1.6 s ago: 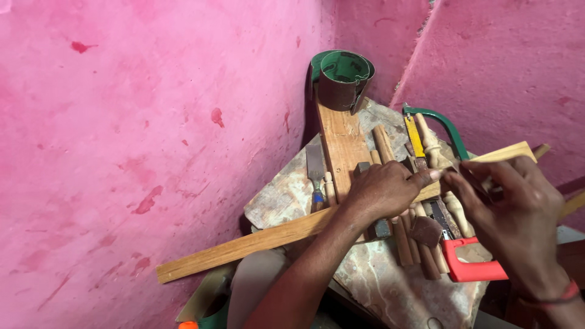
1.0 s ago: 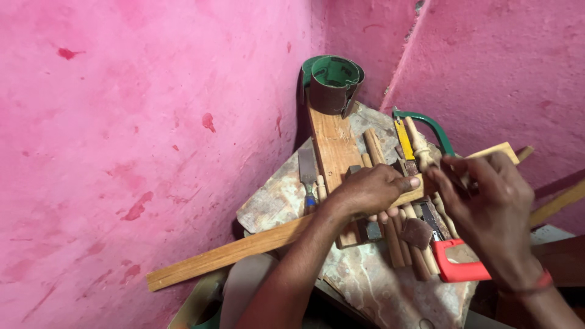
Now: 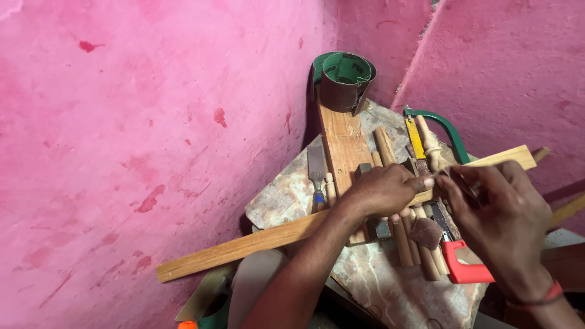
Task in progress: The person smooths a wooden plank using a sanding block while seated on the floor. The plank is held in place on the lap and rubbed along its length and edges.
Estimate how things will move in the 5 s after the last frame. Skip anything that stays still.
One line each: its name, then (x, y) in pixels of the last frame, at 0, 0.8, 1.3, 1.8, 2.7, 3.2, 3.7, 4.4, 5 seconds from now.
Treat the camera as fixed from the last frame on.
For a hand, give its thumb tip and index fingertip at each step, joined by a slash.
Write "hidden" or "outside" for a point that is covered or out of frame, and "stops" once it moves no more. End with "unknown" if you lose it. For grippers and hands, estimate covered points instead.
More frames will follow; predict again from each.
small sandpaper sanding block: (454, 177) (463, 176) (461, 161) (461, 169) (463, 178) (470, 165) (470, 158) (477, 160) (483, 167)
right hand: (439, 180)/(457, 167) (446, 177)/(467, 168) (450, 169)/(470, 165) (448, 170)/(469, 166) (450, 177)/(469, 171) (455, 171)/(476, 165) (463, 171)/(484, 164) (468, 164)/(489, 158) (477, 167)/(498, 162)

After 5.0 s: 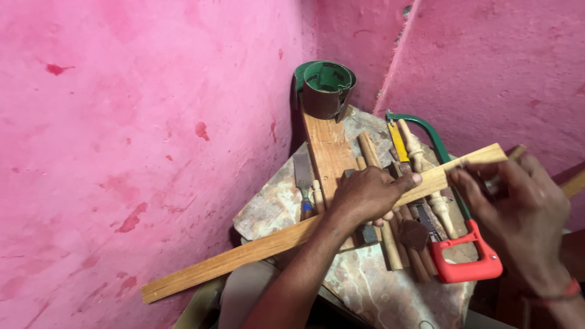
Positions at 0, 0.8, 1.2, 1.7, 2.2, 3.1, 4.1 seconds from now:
small sandpaper sanding block: (460, 170) (472, 151) (469, 151) (435, 169) (442, 159) (458, 165) (477, 164)
left hand: (420, 176)/(392, 210) (417, 174)/(392, 208) (415, 175)/(390, 206) (415, 175)/(389, 209) (412, 176)/(389, 208) (413, 176)/(390, 207) (426, 191)/(386, 212)
right hand: (454, 170)/(473, 165) (458, 162)/(475, 159) (461, 158)/(479, 158) (432, 170)/(448, 161) (442, 168)/(456, 166) (454, 174)/(469, 165) (473, 172)/(488, 168)

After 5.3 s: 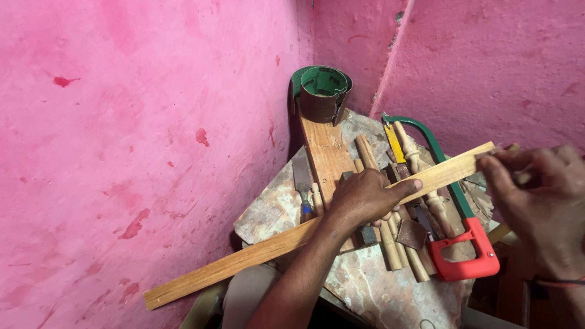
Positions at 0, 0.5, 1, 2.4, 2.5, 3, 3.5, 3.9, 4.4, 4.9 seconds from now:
small sandpaper sanding block: (487, 156) (447, 166) (437, 170) (455, 157) (470, 155) (451, 159) (441, 170) (467, 166) (442, 175) (433, 180)
left hand: (423, 186)/(388, 211) (420, 182)/(392, 215) (416, 178)/(391, 212) (412, 179)/(390, 210) (411, 179)/(391, 212) (412, 180)/(391, 211) (414, 179)/(391, 211) (414, 179)/(393, 209) (418, 186)/(394, 215) (419, 189)/(391, 212)
right hand: (475, 158)/(492, 160) (449, 172)/(467, 166) (439, 179)/(452, 171) (453, 166)/(467, 161) (464, 157)/(479, 156) (438, 166)/(454, 166) (437, 177)/(449, 170) (460, 172)/(474, 166) (439, 182)/(452, 174) (437, 190)/(452, 183)

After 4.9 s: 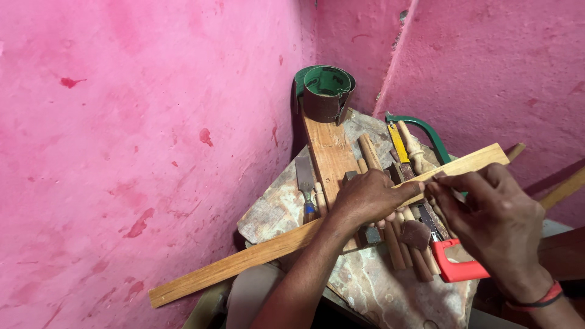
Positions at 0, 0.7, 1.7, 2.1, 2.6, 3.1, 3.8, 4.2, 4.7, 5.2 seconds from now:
long wooden plank: (308, 234) (306, 234) (305, 234) (305, 233) (305, 231) (301, 232) (300, 232) (304, 233) (293, 238) (310, 233)
small sandpaper sanding block: (435, 178) (476, 164) (451, 173) (463, 166) hidden hidden (474, 163) (463, 161) (474, 159) (490, 158)
left hand: (422, 188)/(393, 211) (422, 191)/(393, 212) (425, 193)/(391, 209) (425, 192)/(394, 213) (420, 179)/(395, 206) (409, 170)/(390, 204) (394, 172)/(392, 193) (405, 179)/(401, 195) (408, 179)/(402, 200) (416, 183)/(395, 211)
right hand: (440, 188)/(455, 182) (463, 171)/(476, 165) (460, 181)/(474, 169) (471, 176)/(484, 170) (470, 207)/(496, 147) (426, 225)/(440, 157) (487, 170)/(482, 153) (483, 166)/(482, 158) (487, 160)/(495, 156) (488, 165)/(502, 154)

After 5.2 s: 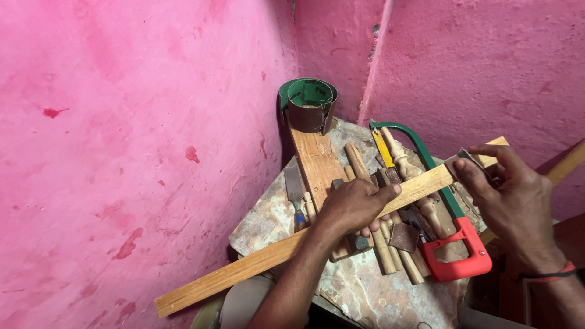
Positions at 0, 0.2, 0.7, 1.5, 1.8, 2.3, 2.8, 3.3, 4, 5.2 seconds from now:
long wooden plank: (298, 244) (302, 241) (309, 239) (313, 233) (318, 232) (315, 234) (317, 235) (320, 235) (323, 228) (312, 217)
small sandpaper sanding block: (464, 163) (462, 165) (434, 169) (465, 155) (473, 151) (472, 155) (492, 155) (477, 159) (443, 166) (491, 157)
left hand: (397, 190)/(380, 218) (402, 187)/(380, 220) (409, 184)/(374, 219) (412, 179)/(383, 215) (414, 179)/(396, 199) (411, 179)/(387, 216) (414, 184)/(384, 218) (415, 184)/(386, 217) (416, 181)/(390, 213) (406, 166)/(384, 202)
right hand: (463, 169)/(475, 158) (450, 169)/(466, 154) (437, 170)/(451, 161) (459, 152)/(474, 157) (473, 153)/(489, 153) (465, 155)/(483, 159) (481, 158)/(494, 162) (465, 154)/(480, 160) (431, 171)/(438, 173) (497, 157)/(501, 159)

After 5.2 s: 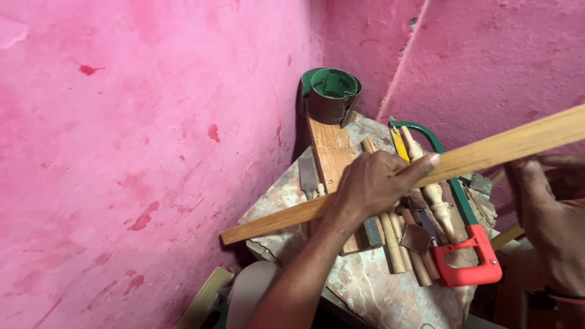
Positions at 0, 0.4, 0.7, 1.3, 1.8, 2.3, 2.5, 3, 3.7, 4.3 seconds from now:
long wooden plank: (327, 205) (335, 204) (325, 211) (310, 226) (304, 227) (302, 232) (303, 232) (302, 234) (294, 221) (292, 219)
small sandpaper sanding block: (518, 164) (531, 167) (525, 163) (447, 179) (419, 191) (414, 193) (414, 194) (412, 196) (391, 204) (387, 203)
left hand: (434, 162)/(402, 198) (442, 169)/(410, 197) (425, 169)/(400, 200) (402, 186)/(373, 210) (394, 194)/(366, 208) (390, 200)/(361, 205) (390, 203)/(360, 201) (387, 207)/(353, 203) (382, 204)/(352, 222) (378, 196)/(355, 214)
right hand: (525, 165)/(528, 167) (544, 162)/(536, 163) (532, 162)/(538, 167) (459, 178)/(470, 183) (419, 189)/(432, 191) (413, 193)/(424, 198) (411, 195)/(423, 199) (411, 196)/(424, 199) (395, 205)/(398, 200) (390, 218)/(390, 195)

